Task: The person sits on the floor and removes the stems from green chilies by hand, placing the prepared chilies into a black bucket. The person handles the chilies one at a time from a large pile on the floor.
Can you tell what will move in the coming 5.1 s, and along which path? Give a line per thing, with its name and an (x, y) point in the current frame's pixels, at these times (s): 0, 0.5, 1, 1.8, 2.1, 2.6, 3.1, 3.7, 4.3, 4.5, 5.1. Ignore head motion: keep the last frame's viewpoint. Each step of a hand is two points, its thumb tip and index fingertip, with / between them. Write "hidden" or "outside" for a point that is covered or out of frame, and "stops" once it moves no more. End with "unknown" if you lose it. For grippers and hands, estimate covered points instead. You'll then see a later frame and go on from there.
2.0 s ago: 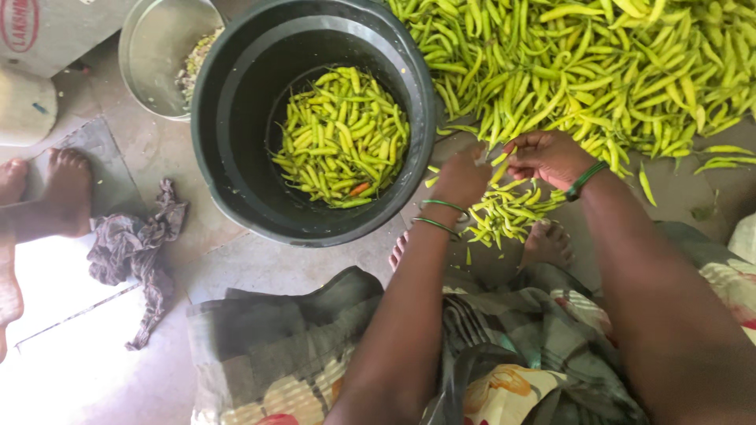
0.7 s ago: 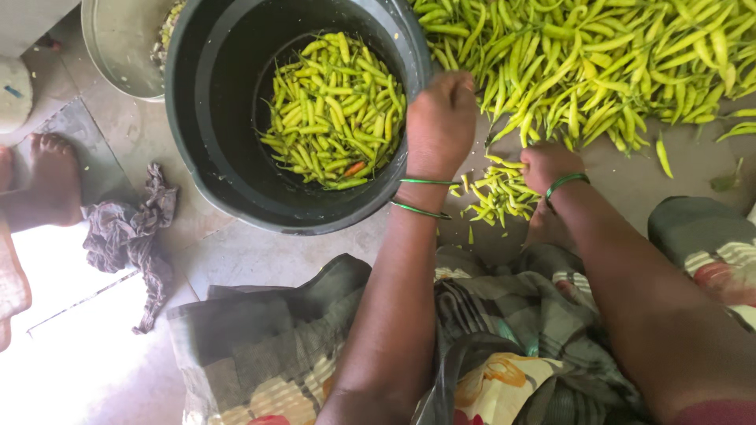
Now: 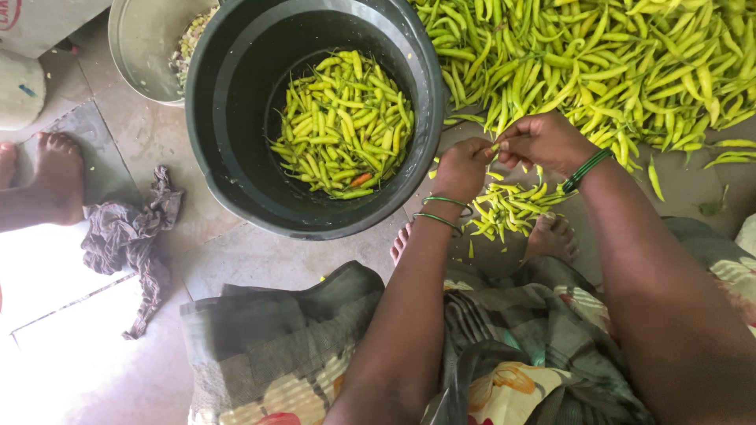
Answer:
light green chili: hidden hidden (517, 165) (499, 156) (500, 132) (501, 155) hidden hidden hidden hidden hidden
small green chili: hidden hidden hidden hidden hidden hidden (508, 187) (513, 137) hidden hidden hidden
left hand: (492, 149)/(491, 145) (463, 101)/(454, 94) (461, 100)/(453, 86) (497, 140)/(495, 135) (492, 138)/(492, 132) (482, 114)/(479, 122) (462, 97)/(460, 84) (503, 145)/(495, 145) (425, 117)/(393, 95) (435, 113)/(412, 94) (464, 105)/(465, 102)
right hand: (505, 143)/(501, 146) (522, 137)/(524, 127) (516, 190)/(524, 179) (506, 162)/(503, 157) (514, 128)/(509, 124) (502, 125)/(509, 127) (520, 192)/(524, 187) (511, 123)/(509, 119) (566, 193)/(574, 172) (532, 199)/(527, 183) (522, 199)/(520, 195)

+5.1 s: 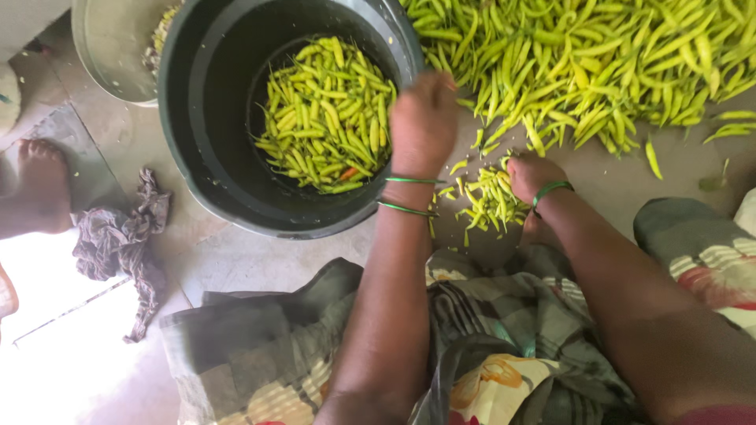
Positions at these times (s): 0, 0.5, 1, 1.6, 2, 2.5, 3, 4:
small green chili: hidden (485, 162) (476, 143) hidden hidden hidden hidden hidden
light green chili: hidden hidden hidden hidden (505, 144) (507, 118) (487, 121) hidden
left hand: (448, 83)/(449, 80) (479, 143)/(471, 136) (467, 143)/(468, 143) (437, 82)/(439, 83) (456, 88)/(456, 81) (484, 133)/(484, 128) (481, 125)/(476, 120) (390, 96)/(367, 71)
right hand: (515, 178)/(513, 173) (489, 172)/(492, 166) (482, 141)/(477, 144) (525, 133)/(527, 115) (511, 173)/(509, 167) (487, 149)/(488, 152) (500, 110)/(496, 106) (493, 169)/(481, 151)

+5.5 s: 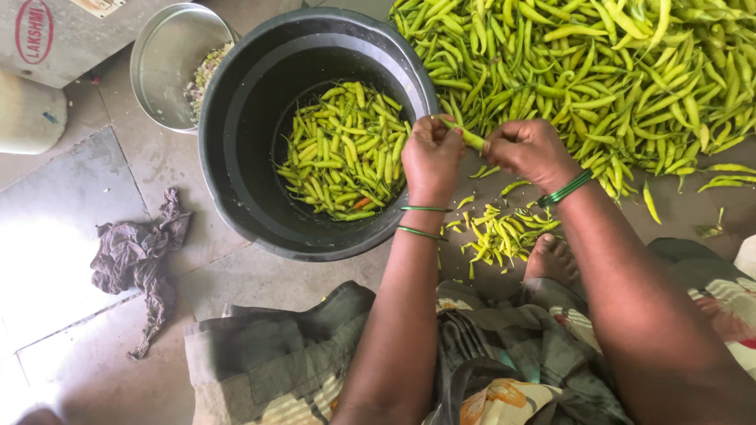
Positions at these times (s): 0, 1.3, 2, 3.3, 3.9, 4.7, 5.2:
curved green chili: hidden (489, 151) (454, 106) hidden hidden hidden hidden
left hand: (458, 127)/(451, 122) (462, 133)/(469, 131) (432, 108)/(432, 102) (484, 176)/(484, 174) (483, 158)/(481, 158) (438, 125)/(429, 109) (436, 126)/(428, 113)
right hand: (489, 147)/(485, 152) (505, 140)/(492, 146) (506, 145)/(502, 138) (496, 167)/(497, 169) (505, 167)/(504, 165) (527, 212)/(534, 207) (531, 185)/(529, 178)

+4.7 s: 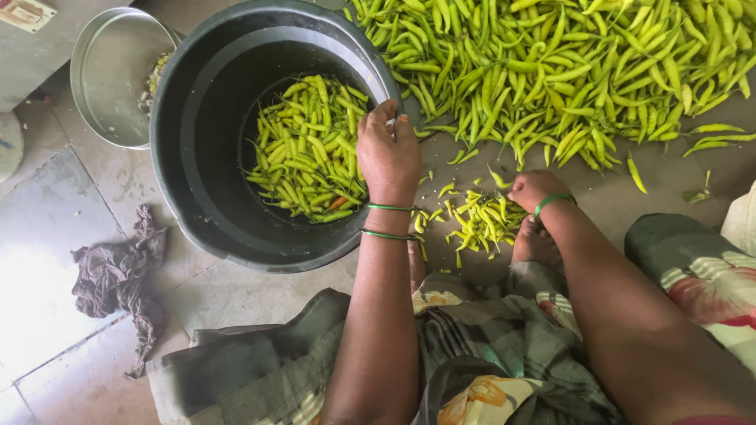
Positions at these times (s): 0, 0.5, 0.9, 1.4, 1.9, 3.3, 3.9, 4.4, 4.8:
light green chili: hidden hidden (483, 164) (500, 171) hidden hidden hidden hidden hidden
left hand: (403, 120)/(393, 105) (402, 122)/(393, 109) (451, 141)/(438, 124) (484, 165)/(485, 163) (468, 148)/(464, 149) (470, 158)/(468, 161) (459, 142)/(455, 142) (364, 127)/(334, 116) (440, 123)/(438, 116)
right hand: (510, 196)/(516, 191) (512, 169)/(510, 162) (505, 161)/(500, 152) (516, 174)/(513, 177) (500, 156)/(506, 153) (494, 152)/(489, 148) (477, 122)/(476, 120) (514, 194)/(498, 178) (523, 192)/(522, 185)

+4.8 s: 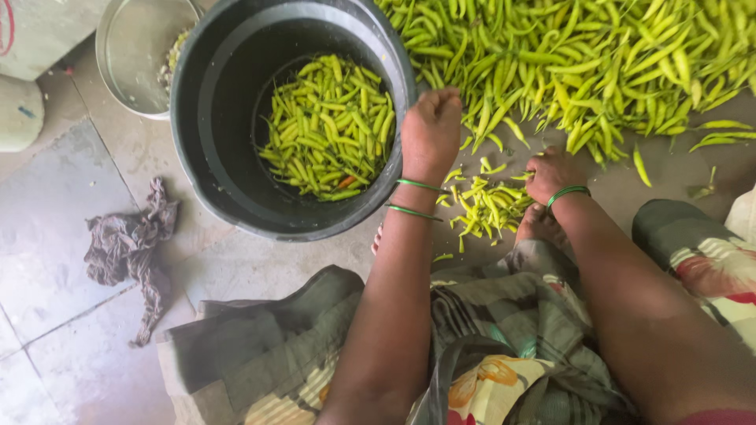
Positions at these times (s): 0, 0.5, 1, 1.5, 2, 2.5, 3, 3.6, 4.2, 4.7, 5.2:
curved light green chili: hidden hidden hidden (500, 148) (501, 151) (490, 126) (479, 113) (429, 132) (462, 113) (431, 104) (330, 96)
left hand: (455, 101)/(452, 94) (459, 112)/(459, 106) (476, 131)/(472, 129) (470, 137)/(468, 137) (473, 147)/(468, 143) (477, 150)/(477, 144) (473, 134)/(473, 143) (482, 163)/(476, 160) (477, 108)/(481, 110) (446, 96)/(451, 96) (361, 94)/(332, 86)
right hand: (532, 179)/(531, 172) (539, 164)/(544, 160) (527, 161)/(529, 163) (507, 172)/(522, 167) (510, 186)/(501, 178) (511, 114)/(511, 115) (497, 97)/(494, 103) (440, 105)/(423, 99) (485, 94)/(474, 84) (471, 121)/(469, 103) (509, 131)/(503, 112)

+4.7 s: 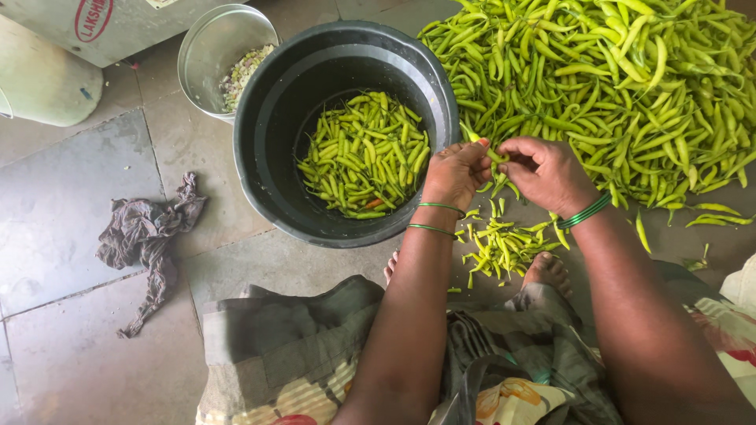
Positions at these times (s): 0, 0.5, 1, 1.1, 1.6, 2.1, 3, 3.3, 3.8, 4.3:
curved light green chili: (482, 144) (389, 123) hidden hidden hidden hidden hidden hidden hidden hidden
curved light green chili: hidden hidden (550, 212) (539, 192) (532, 170) (413, 138) hidden hidden hidden hidden
long yellow-green chili: hidden hidden hidden hidden hidden hidden hidden hidden (524, 221) (559, 217)
left hand: (480, 142)/(485, 143) (405, 127)/(380, 116) (482, 144)/(481, 132) (497, 167)/(491, 156) (524, 163)/(515, 159) (423, 134)/(420, 125) (402, 151)/(397, 145) (412, 152)/(408, 147) (428, 140)/(426, 131) (517, 155)/(518, 156)
right hand: (503, 166)/(502, 151) (530, 183)/(526, 166) (551, 233)/(556, 235) (546, 216)/(545, 220) (541, 169)/(540, 179) (539, 220)/(542, 215) (514, 238)/(500, 216) (509, 203)/(494, 180) (516, 195)/(516, 190) (534, 169)/(528, 171)

